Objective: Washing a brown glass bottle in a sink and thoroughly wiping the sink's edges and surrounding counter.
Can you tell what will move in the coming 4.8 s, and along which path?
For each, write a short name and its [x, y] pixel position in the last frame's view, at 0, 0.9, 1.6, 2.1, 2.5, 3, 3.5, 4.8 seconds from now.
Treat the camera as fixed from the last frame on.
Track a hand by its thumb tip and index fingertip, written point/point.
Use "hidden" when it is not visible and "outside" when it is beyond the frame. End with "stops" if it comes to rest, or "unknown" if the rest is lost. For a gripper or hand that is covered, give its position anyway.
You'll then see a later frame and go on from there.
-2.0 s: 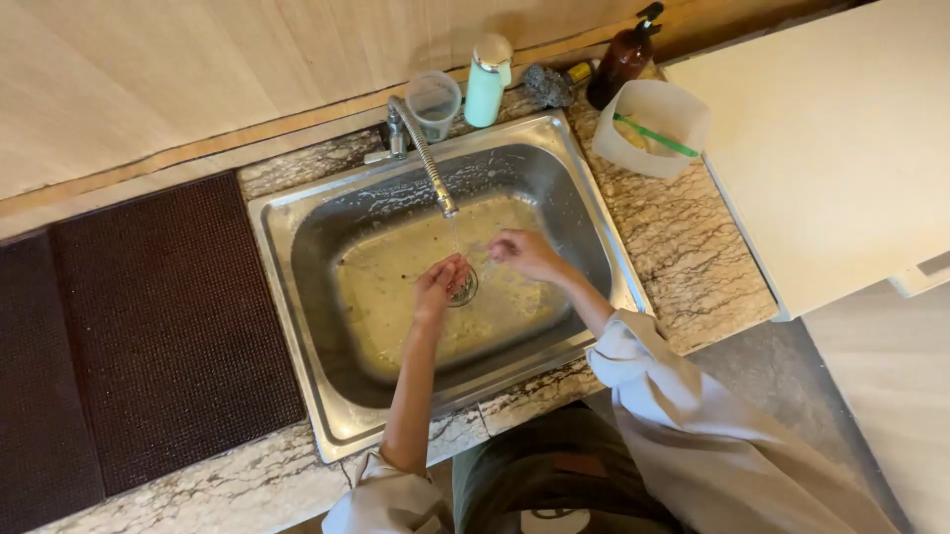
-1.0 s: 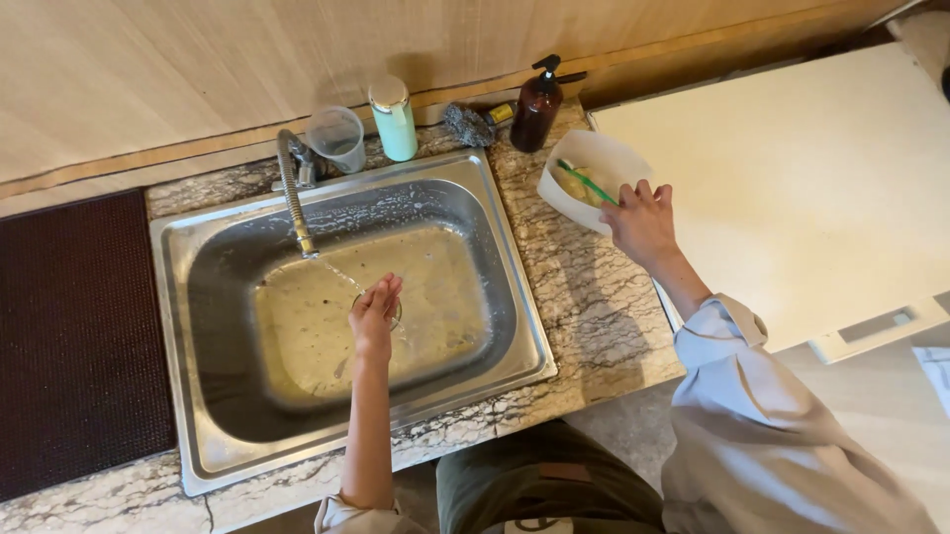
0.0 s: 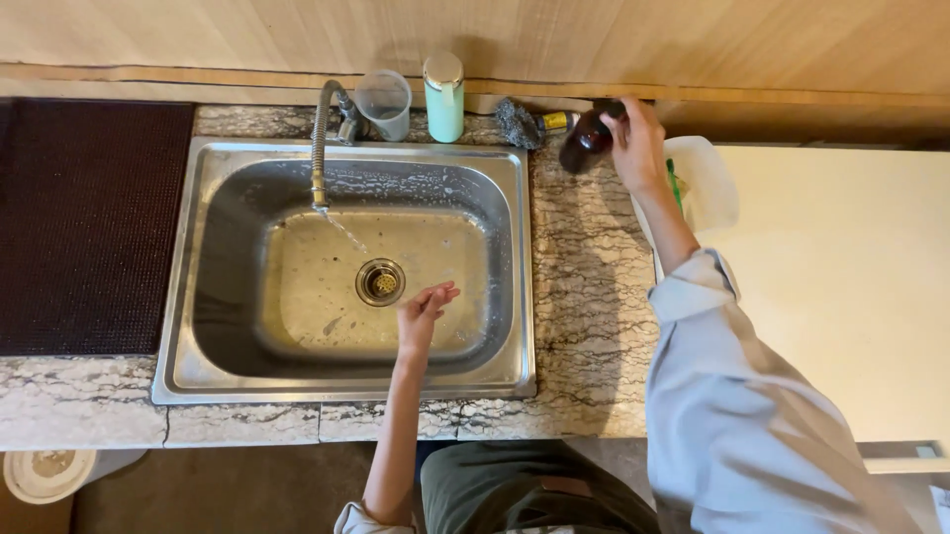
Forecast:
brown glass pump bottle: [589, 138] [616, 337] [612, 301] [587, 208] [591, 183] stops
left hand: [444, 290]/[449, 284] [647, 372]/[621, 335] [635, 340]/[607, 298] [497, 275]/[482, 257] [357, 234]/[353, 224] [334, 221]/[353, 243] [312, 245]/[332, 260] [335, 258]/[355, 270]
right hand: [608, 115]/[611, 104] [604, 256]/[611, 266] [632, 217]/[621, 231] [607, 161]/[604, 167] [611, 141]/[640, 128] [370, 205]/[357, 209] [423, 184]/[437, 213] outside

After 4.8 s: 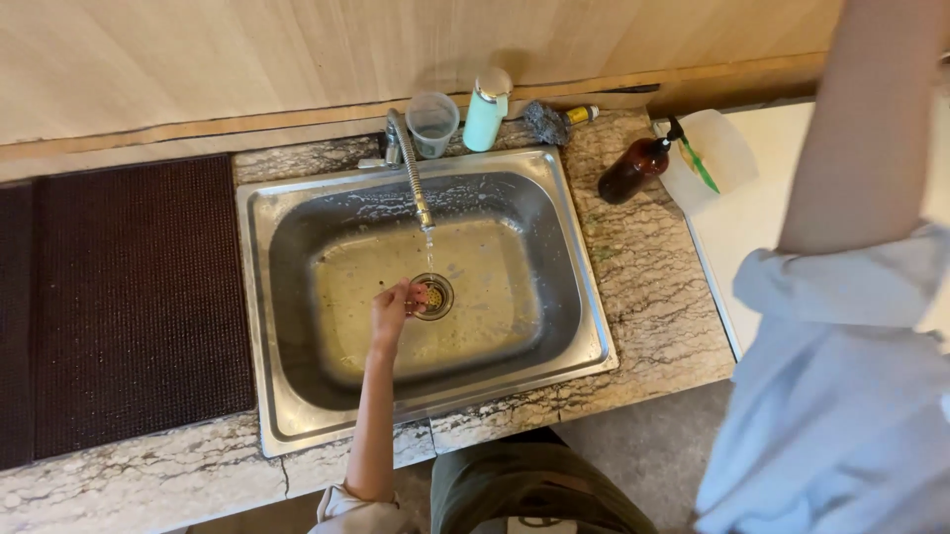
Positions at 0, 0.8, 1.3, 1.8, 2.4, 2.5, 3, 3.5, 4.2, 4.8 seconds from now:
brown glass pump bottle: [635, 168] [633, 147] [606, 134] [625, 126] stops
steel wool scrubber: [545, 123] [545, 123] [545, 123] [545, 123] [545, 123] [545, 123] [545, 123] [545, 123] [573, 142] [625, 237]
left hand: [404, 280]/[423, 288] [410, 291]/[428, 294] [430, 307]/[437, 298] [399, 306]/[408, 297] [419, 275]/[421, 264] [425, 270]/[426, 259] [404, 267]/[405, 258] [405, 284]/[409, 276] [379, 314]/[387, 305] [424, 299]/[434, 293]
right hand: outside [659, 102]/[665, 100] [615, 98]/[655, 63] [409, 222]/[420, 224] [600, 229]/[603, 246] [594, 215]/[590, 234] [418, 224]/[413, 233] [575, 235]/[571, 241] [583, 160]/[584, 142] unknown

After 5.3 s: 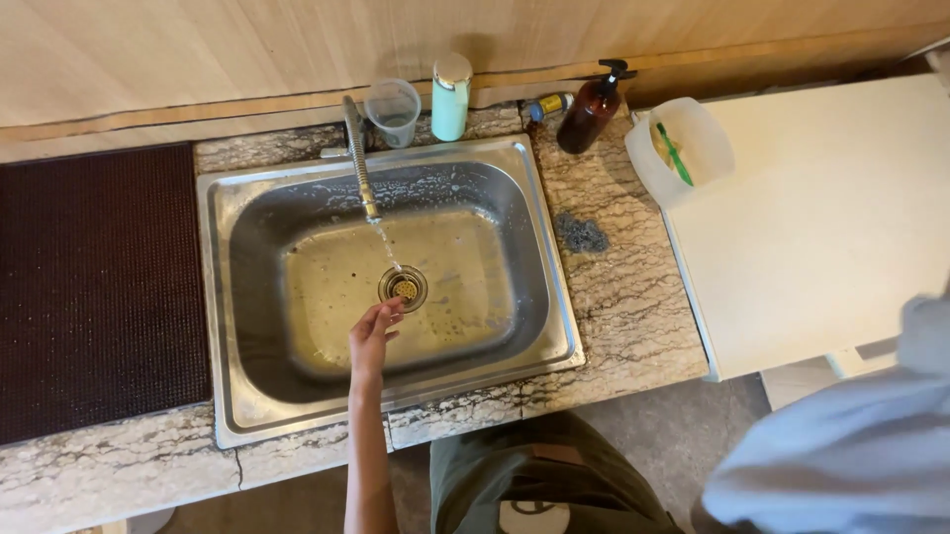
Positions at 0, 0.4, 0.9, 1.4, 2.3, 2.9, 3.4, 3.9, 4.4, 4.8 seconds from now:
steel wool scrubber: [580, 234] [574, 240] [571, 242] [579, 283] [581, 281] [585, 312] [607, 320] [584, 313] [587, 312] [600, 354]
left hand: [387, 311]/[400, 303] [422, 339]/[432, 330] [463, 378]/[472, 366] [469, 366]/[478, 354] [478, 361]/[489, 352] [494, 372]/[506, 364] [487, 370]/[498, 360] [452, 389]/[464, 380] [447, 492]/[456, 473] [430, 525]/[438, 505]
right hand: [712, 79]/[705, 54] [573, 263]/[562, 242] [570, 262]/[568, 261] [570, 283]/[569, 278] [570, 286]/[570, 284] [576, 309]/[576, 309] [598, 331]/[597, 326] [575, 316]/[574, 312] [578, 319]/[578, 314] [591, 351]/[590, 348]

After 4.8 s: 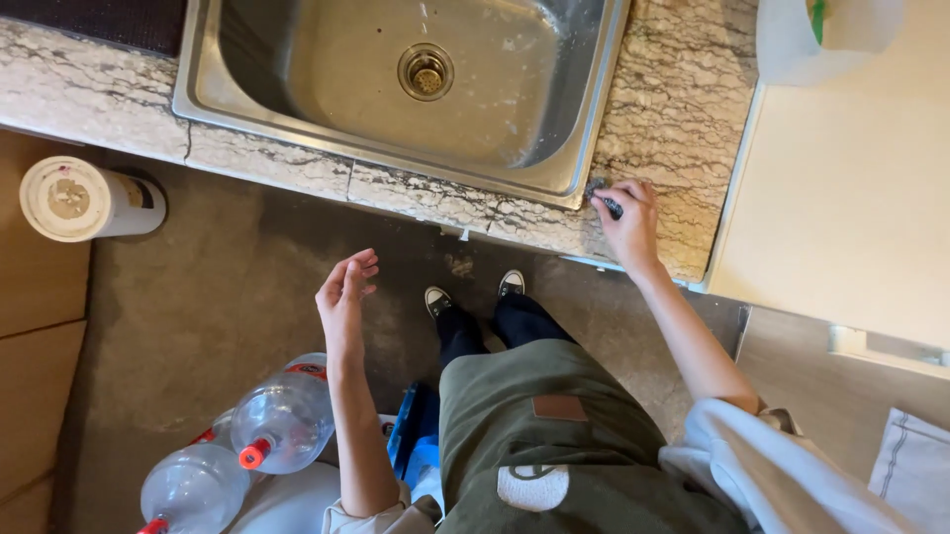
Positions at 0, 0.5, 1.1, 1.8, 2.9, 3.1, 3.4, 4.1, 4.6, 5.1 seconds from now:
steel wool scrubber: [604, 197] [605, 184] [607, 165] [604, 193] [588, 215] [597, 197] [602, 199] [596, 200] [604, 149] [598, 169]
left hand: [355, 261]/[372, 252] [346, 252]/[365, 244] [380, 218]/[399, 214] [385, 212]/[404, 210] [404, 204]/[423, 206] [397, 210]/[417, 210] [388, 212]/[408, 213] [392, 193]/[412, 193] [430, 159]/[448, 161] [432, 149]/[451, 148]
right hand: [595, 199]/[597, 193] [594, 187]/[596, 183] [595, 164]/[596, 164] [591, 191]/[591, 193] [584, 211]/[582, 212] [589, 196]/[588, 198] [588, 198]/[589, 199] [589, 199]/[587, 200] [597, 152]/[596, 153] [595, 168]/[595, 172]

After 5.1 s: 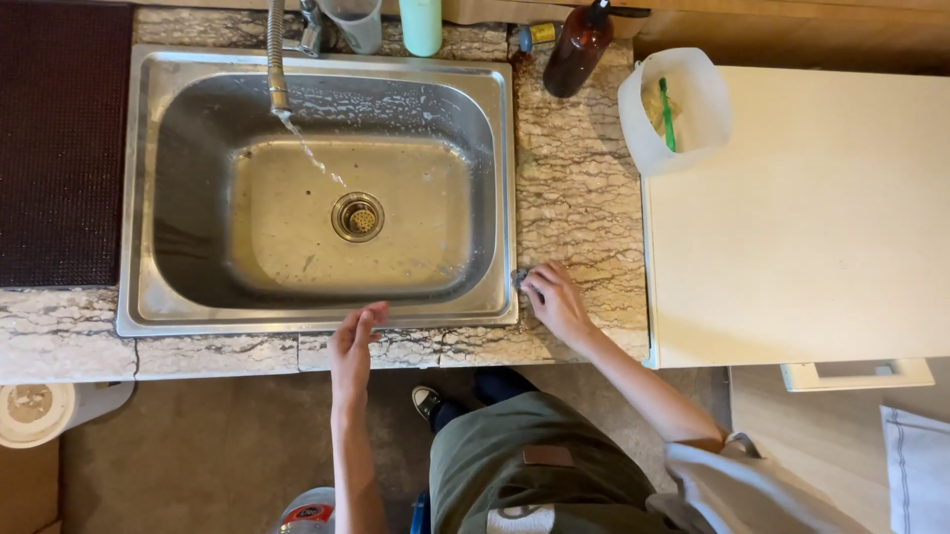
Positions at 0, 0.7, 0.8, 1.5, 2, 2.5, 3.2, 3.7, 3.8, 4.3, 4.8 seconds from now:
steel wool scrubber: [525, 280] [535, 277] [539, 281] [557, 185] [533, 133] [525, 119] [528, 135] [525, 140] [523, 152] [529, 224] [526, 260]
left hand: [365, 312]/[384, 305] [376, 307]/[395, 301] [378, 301]/[397, 295] [379, 314]/[393, 306] [382, 320]/[397, 313] [371, 304]/[387, 298] [363, 282]/[379, 278] [362, 270]/[380, 265] [360, 272]/[380, 268] [367, 311]/[385, 303] [366, 332]/[386, 325]
right hand: [523, 280]/[523, 283] [534, 295]/[525, 280] [543, 298]/[532, 287] [559, 189]/[553, 187] [535, 142]/[529, 138] [530, 128]/[520, 131] [535, 138]/[521, 139] [521, 150]/[522, 151] [521, 166]/[523, 167] [524, 228]/[526, 231] [525, 265]/[524, 269]

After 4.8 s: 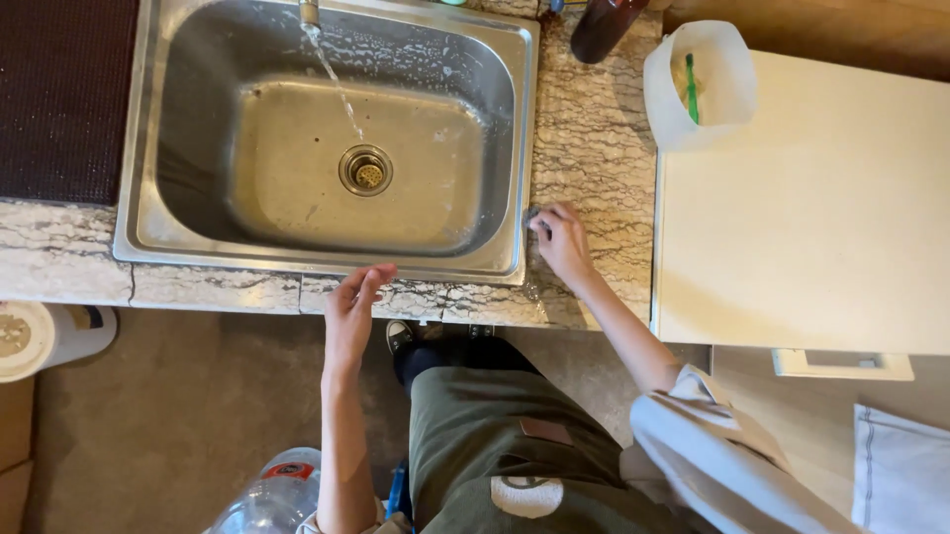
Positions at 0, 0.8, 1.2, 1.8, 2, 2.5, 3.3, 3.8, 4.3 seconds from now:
brown glass pump bottle: [606, 25] [606, 25] [606, 25] outside outside outside outside stops
steel wool scrubber: [537, 221] [559, 250] [581, 222] [585, 225] [586, 226] [585, 215] [580, 93] [608, 67] [608, 67]
left hand: [375, 272]/[395, 268] [382, 224]/[404, 225] [554, 112]/[543, 75] [622, 23]/outside outside outside [495, 115]/[453, 63] [486, 139]/[467, 93] [484, 154]/[471, 120]
right hand: [535, 228]/[533, 231] [553, 254]/[558, 250] [573, 226]/[578, 222] [577, 251]/[580, 223] [578, 251]/[577, 223] [579, 245]/[577, 212] [575, 96]/[576, 87] outside outside

